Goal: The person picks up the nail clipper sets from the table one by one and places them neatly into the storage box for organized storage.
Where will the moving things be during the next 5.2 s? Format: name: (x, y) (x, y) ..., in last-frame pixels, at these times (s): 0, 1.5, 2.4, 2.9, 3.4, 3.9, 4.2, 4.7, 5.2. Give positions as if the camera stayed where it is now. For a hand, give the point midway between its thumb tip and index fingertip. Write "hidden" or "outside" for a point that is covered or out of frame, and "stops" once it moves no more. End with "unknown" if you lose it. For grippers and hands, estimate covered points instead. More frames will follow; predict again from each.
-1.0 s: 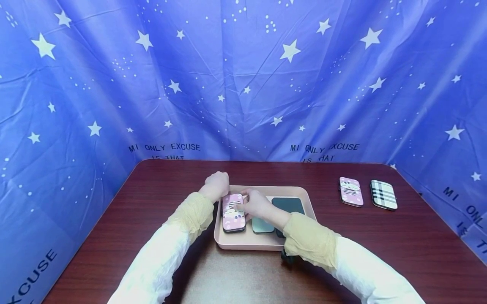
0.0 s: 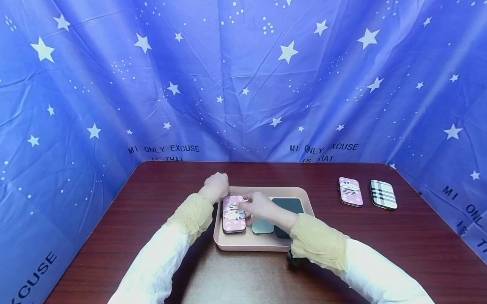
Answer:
right hand: (245, 202) (278, 179) (316, 160) (332, 156) (343, 158) (349, 162) (350, 164) (357, 174) (362, 184)

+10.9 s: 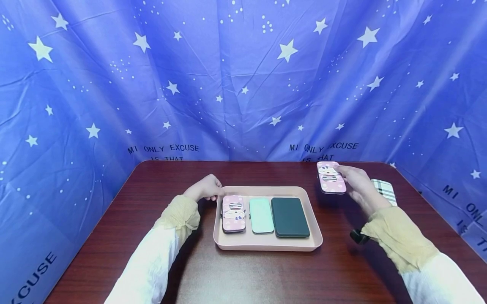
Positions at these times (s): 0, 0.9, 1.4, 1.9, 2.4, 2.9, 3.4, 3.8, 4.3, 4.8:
pink cartoon nail clipper case: hidden (315, 177) (305, 178) (291, 182) (278, 191) (269, 200) (266, 207) (263, 210) stops

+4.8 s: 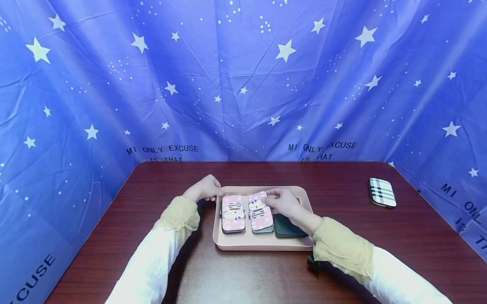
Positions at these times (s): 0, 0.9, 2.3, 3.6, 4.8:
right hand: (271, 199) (270, 199) (274, 201) (285, 180) (330, 150)

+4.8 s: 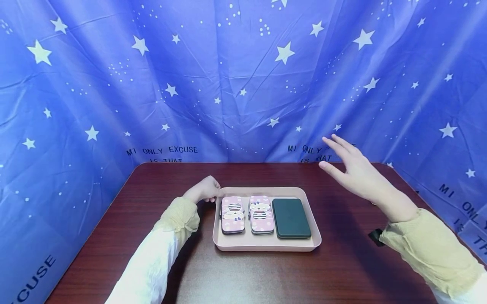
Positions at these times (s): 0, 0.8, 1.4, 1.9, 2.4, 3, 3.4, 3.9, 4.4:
right hand: (328, 151) (366, 146) (381, 150) (389, 159) (392, 168) (398, 187) (397, 189) stops

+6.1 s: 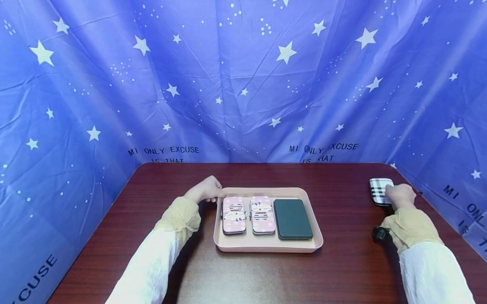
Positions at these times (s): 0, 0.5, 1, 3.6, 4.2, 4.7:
black and white plaid nail clipper case: (383, 192) (383, 191) (378, 185) hidden hidden (330, 172)
right hand: (404, 190) (405, 190) (395, 184) unknown

